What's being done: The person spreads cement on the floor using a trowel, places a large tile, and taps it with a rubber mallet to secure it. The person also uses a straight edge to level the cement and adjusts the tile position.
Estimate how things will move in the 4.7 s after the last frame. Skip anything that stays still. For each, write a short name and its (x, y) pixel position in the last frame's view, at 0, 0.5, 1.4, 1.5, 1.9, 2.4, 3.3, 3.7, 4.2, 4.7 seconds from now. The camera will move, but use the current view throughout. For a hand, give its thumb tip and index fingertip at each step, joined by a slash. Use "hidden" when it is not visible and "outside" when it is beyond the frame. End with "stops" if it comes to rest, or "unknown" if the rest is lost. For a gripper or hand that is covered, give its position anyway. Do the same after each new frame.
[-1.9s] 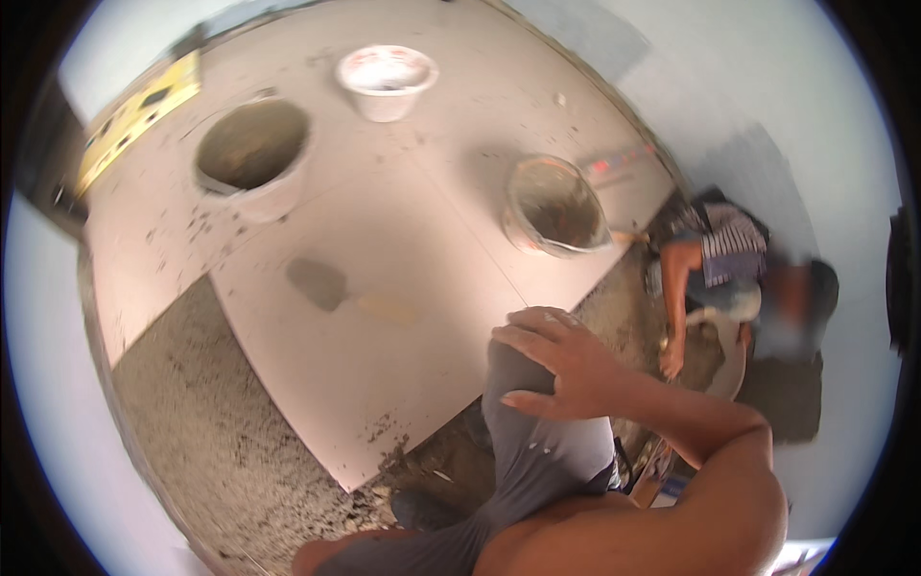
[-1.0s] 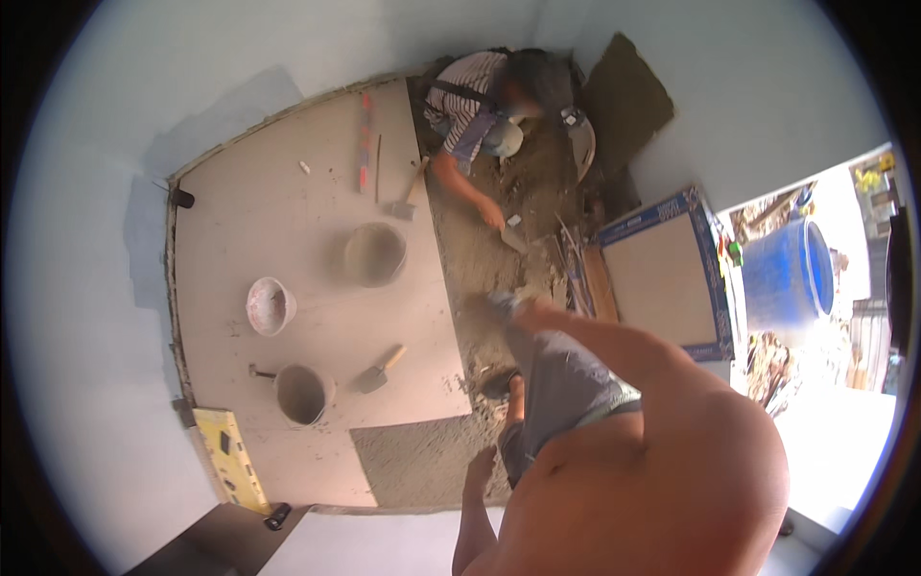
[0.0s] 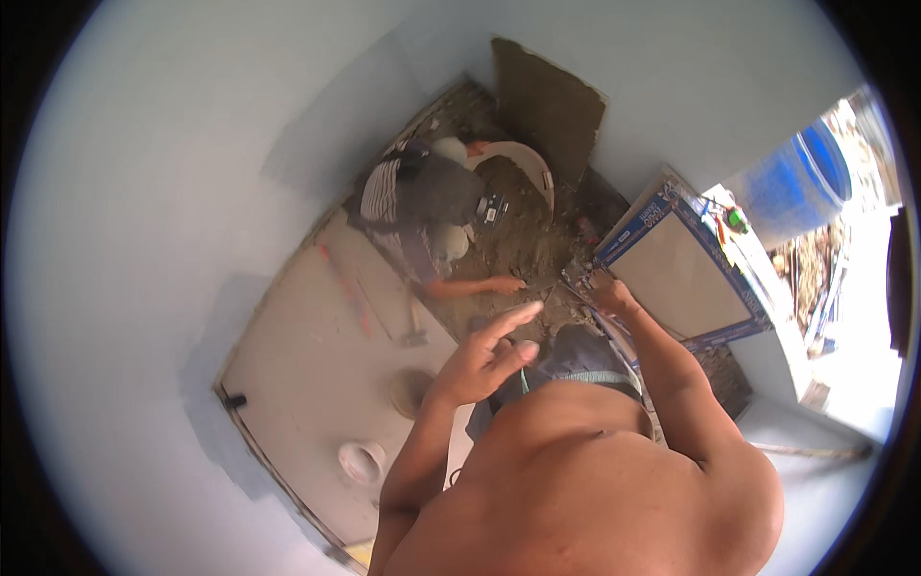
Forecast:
large beige tile with mortar-coated back: (548, 108) (548, 108) (551, 86) (547, 83) (527, 95) (523, 124) (549, 151) (547, 176) (565, 211) (579, 254)
left hand: (529, 351)/(533, 316) (490, 283)/(515, 259) (513, 143)/(509, 151) (509, 136)/(507, 141) (483, 57)/(471, 61) (454, 73)/(448, 74) (471, 103)/(455, 110) (492, 125)/(479, 133) (527, 201)/(514, 207) (560, 298)/(551, 302)
right hand: (601, 307)/(602, 306) (618, 256)/(619, 254) (604, 121)/(611, 134) (600, 119)/(609, 132) (582, 142)/(594, 151) (563, 157)/(575, 163) (604, 212)/(617, 226) (579, 227)/(574, 247) (552, 294)/(541, 306) (536, 336)/(521, 347)

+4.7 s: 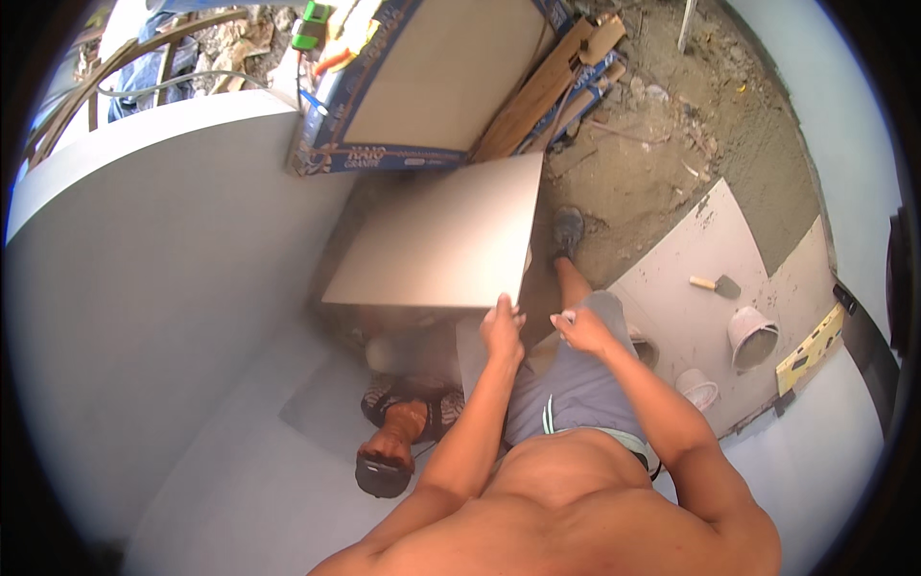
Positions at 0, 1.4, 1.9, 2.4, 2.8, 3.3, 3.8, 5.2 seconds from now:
large beige tile with mortar-coated back: (446, 238) (478, 202) (469, 210) (445, 211) (448, 222) (453, 230) (491, 209) (589, 218)
left hand: (501, 294)/(508, 301) (471, 242)/(473, 255) (485, 269)/(492, 282) (465, 258)/(505, 284) (340, 238)/(337, 262) (323, 272)/(311, 294) (353, 311)/(348, 332) (459, 205)/(442, 216)
right hand: (554, 317)/(566, 332) (619, 217)/(599, 195) (499, 300)/(500, 292) (501, 276)/(520, 279) (508, 281)/(514, 290) (528, 263)/(531, 279) (608, 173)/(613, 192) (712, 216)/(702, 229)

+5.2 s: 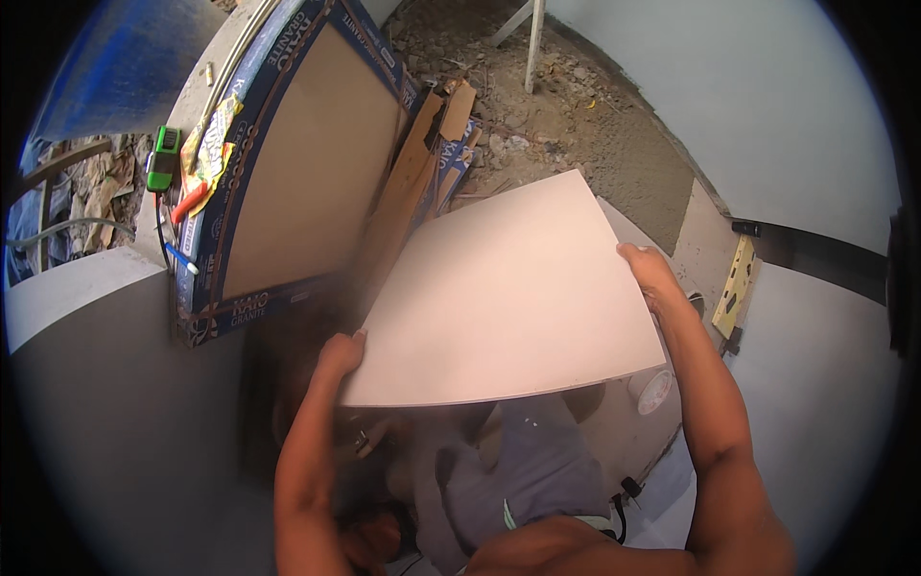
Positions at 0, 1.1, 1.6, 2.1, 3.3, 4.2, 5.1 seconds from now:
large beige tile with mortar-coated back: (501, 300) (629, 264) (665, 218) (678, 206) (651, 218) (654, 215) (658, 213)
left hand: (362, 331)/(348, 346) (540, 193)/(500, 206) (649, 125)/(627, 112) (669, 131)/(651, 117) (638, 165)/(629, 150) (637, 161)/(627, 151) (650, 160)/(639, 149)
right hand: (621, 246)/(613, 262) (680, 331)/(675, 353) (680, 333)/(667, 349) (671, 298)/(662, 310) (635, 278)/(628, 289) (640, 275)/(634, 286) (642, 274)/(628, 279)

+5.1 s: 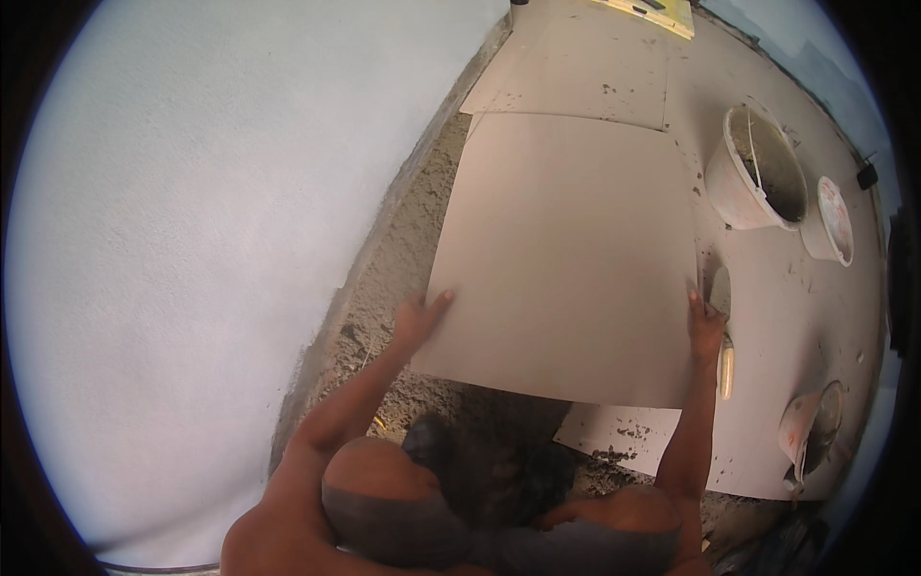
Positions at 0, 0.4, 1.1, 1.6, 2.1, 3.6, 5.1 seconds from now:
large beige tile with mortar-coated back: (568, 252) (551, 253) (538, 255) (528, 258) (516, 262) (492, 274) (506, 283)
left hand: (451, 293)/(433, 306) (445, 283)/(422, 295) (423, 288)/(408, 292) (418, 283)/(396, 288) (405, 278)/(388, 284) (367, 334)/(368, 351) (351, 327)/(348, 338)
right hand: (692, 292)/(696, 322) (678, 301)/(671, 320) (662, 311)/(653, 333) (650, 318)/(642, 343) (633, 324)/(625, 349) (620, 330)/(607, 357) (589, 336)/(594, 360)

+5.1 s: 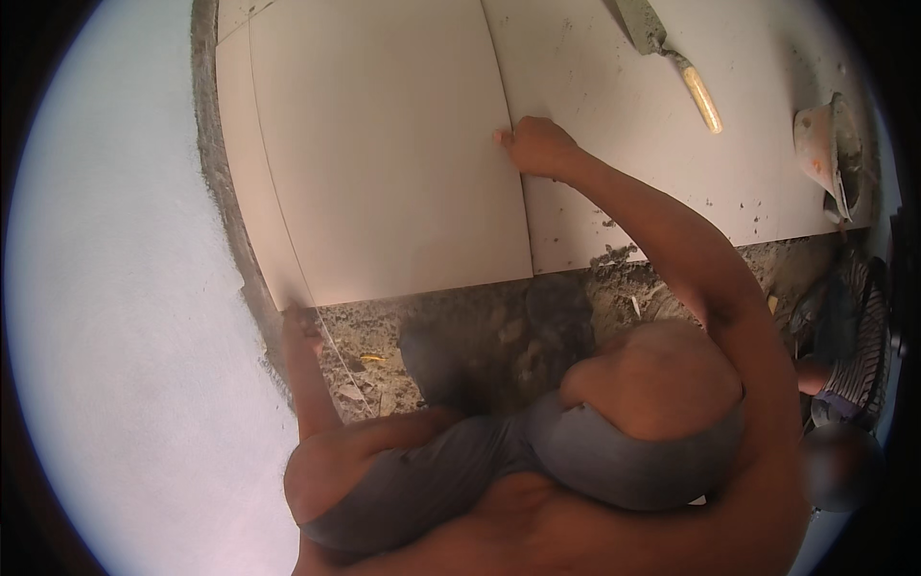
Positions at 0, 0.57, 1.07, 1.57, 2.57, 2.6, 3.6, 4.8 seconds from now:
large beige tile with mortar-coated back: (374, 144) (360, 120) (354, 114) (354, 93) (358, 92) (358, 92) (340, 114) (362, 102)
left hand: (291, 297)/(296, 307) (292, 299)/(301, 312) (294, 148)/(251, 143) (305, 99)/(243, 111) (304, 109)/(245, 117) (305, 109)/(245, 117) (305, 98)/(243, 114) (312, 124)/(250, 130)
right hand: (498, 135)/(526, 157) (467, 88)/(488, 73) (403, 20)/outside (413, 36)/outside (423, 60)/(434, 11) (423, 58)/(434, 8) (295, 16)/outside (296, 66)/(301, 35)

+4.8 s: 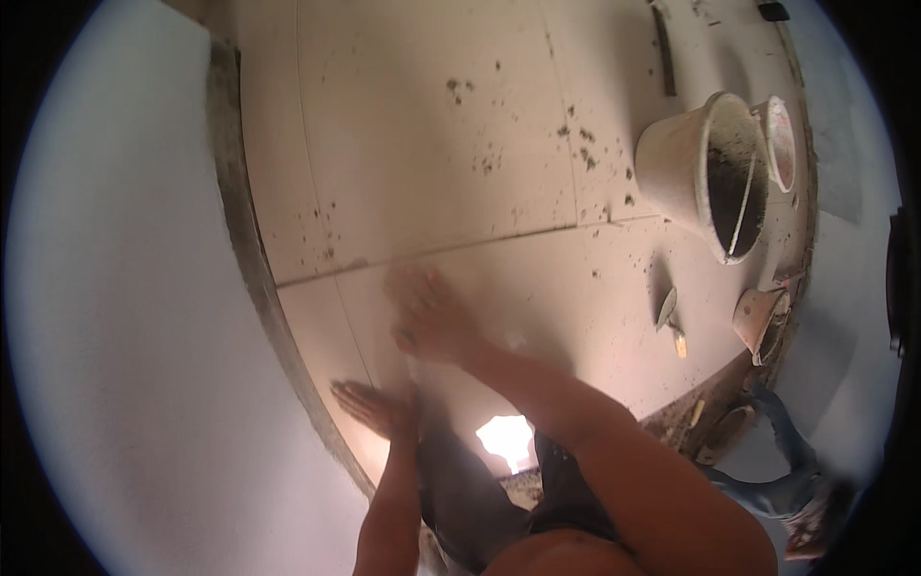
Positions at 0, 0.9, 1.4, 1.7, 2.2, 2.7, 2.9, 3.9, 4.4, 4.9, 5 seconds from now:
rubber mallet with wooden handle: hidden (765, 344) (765, 344) (765, 344) (765, 344) (759, 355) (743, 353) (657, 401) (650, 459) (563, 443) (557, 452)
left hand: (412, 381)/(345, 385) (370, 343)/(313, 350) (425, 333)/(365, 318) (622, 397)/(637, 348) (638, 399)/(663, 346) (643, 400)/(667, 347) (641, 398)/(665, 345) (563, 398)/(524, 366) (523, 406)/(456, 393) unknown
right hand: (398, 336)/(390, 289) (561, 391)/(562, 388) (661, 417)/(660, 414) (691, 372)/(699, 366) (737, 334)/(751, 331) (741, 333)/(749, 330) (717, 342)/(735, 333) (636, 406)/(645, 397) (620, 441)/(619, 421) (551, 403)/(558, 387) (550, 411)/(553, 392)

